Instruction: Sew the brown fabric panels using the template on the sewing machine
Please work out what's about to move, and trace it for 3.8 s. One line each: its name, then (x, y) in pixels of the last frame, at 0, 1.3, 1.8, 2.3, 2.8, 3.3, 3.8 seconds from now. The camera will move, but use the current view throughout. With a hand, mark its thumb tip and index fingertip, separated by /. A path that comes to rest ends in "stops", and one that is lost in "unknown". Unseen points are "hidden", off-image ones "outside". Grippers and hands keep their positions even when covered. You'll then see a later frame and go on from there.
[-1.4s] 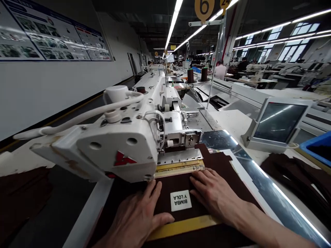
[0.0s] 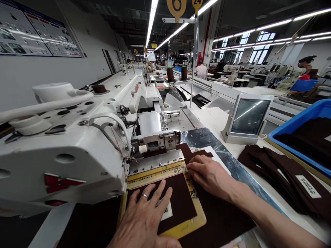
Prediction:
brown fabric panel with white label: (168, 210) (162, 216) (162, 217) (163, 216) (160, 218) (156, 219) (144, 224)
left hand: outside/(171, 190) outside/(171, 195) outside/(167, 197) outside/(166, 198) outside/(165, 198) outside/(161, 199) outside/(152, 202)
right hand: (191, 172)/(186, 171) (174, 203)/(169, 190) (172, 209)/(169, 194) (173, 210)/(169, 194) (170, 209)/(167, 195) (165, 211)/(162, 197) (155, 216)/(152, 204)

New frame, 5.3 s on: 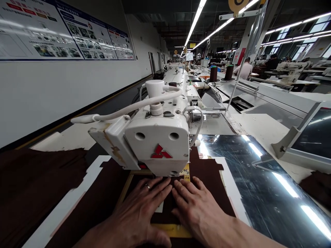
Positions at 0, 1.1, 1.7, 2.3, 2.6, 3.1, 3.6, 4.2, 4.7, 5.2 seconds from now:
brown fabric panel with white label: (158, 203) (148, 202) (143, 209) (147, 202) (145, 204) (147, 201) (145, 204) (147, 202) (145, 201) (144, 199)
left hand: outside/(173, 185) (158, 204)/(168, 184) (169, 213)/(177, 184) (168, 205)/(176, 191) (168, 201)/(177, 188) (161, 221)/(173, 214) (167, 199)/(176, 189) (163, 211)/(174, 189) (165, 209)/(174, 189) (164, 205)/(172, 189)
right hand: (172, 208)/(170, 189) (165, 229)/(164, 205) (188, 230)/(177, 219) (165, 240)/(170, 219) (167, 240)/(169, 220) (166, 244)/(170, 223) (164, 247)/(168, 221) (164, 247)/(170, 224) (165, 244)/(171, 225) (170, 228)/(171, 214)

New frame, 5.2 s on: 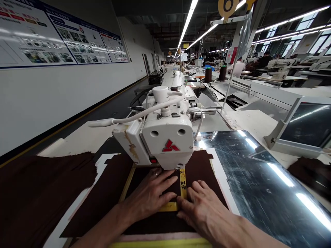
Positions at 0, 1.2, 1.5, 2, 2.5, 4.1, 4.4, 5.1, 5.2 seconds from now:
brown fabric panel with white label: (154, 191) (158, 174) (160, 171) (160, 173) (158, 172) (189, 239) (185, 240) outside outside
left hand: (172, 195)/(178, 181) (171, 180)/(178, 173) (171, 179)/(178, 171) (153, 188)/(161, 175) (114, 202)/(119, 183) unknown
right hand: (179, 214)/(179, 201) (188, 193)/(185, 189) (188, 192)/(186, 191) (188, 192)/(186, 190) (221, 202)/(213, 194) outside (269, 214)/(263, 196) (248, 223)/(243, 206) (245, 224)/(240, 211)

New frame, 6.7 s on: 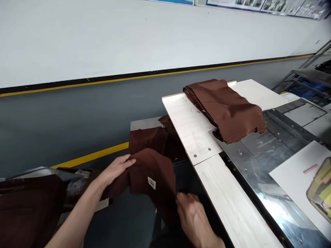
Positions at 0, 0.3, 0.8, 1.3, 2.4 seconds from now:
brown fabric panel with white label: (149, 178) (141, 145) (150, 147) (154, 147) hidden
left hand: (137, 159)/(137, 158) (135, 128)/(132, 127) (169, 159)/(168, 151) (156, 143)/(153, 141) unknown
right hand: (181, 203)/(175, 208) (170, 155)/(171, 149) (179, 196)/(179, 193) (182, 196)/(183, 192) (187, 194)/(185, 192)

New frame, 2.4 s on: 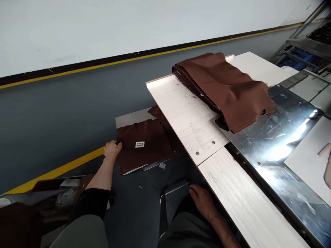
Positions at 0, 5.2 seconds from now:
plain brown fabric panel: (227, 88) (286, 194)

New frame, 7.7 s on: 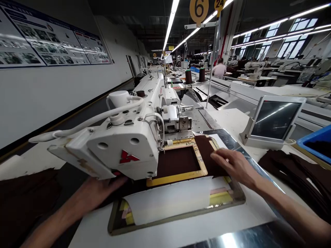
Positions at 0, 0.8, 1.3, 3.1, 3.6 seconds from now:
plain brown fabric panel: (168, 167) (166, 183) stops
right hand: (212, 155)/(212, 158) (220, 206)/(210, 192) (210, 208)/(201, 188) unknown

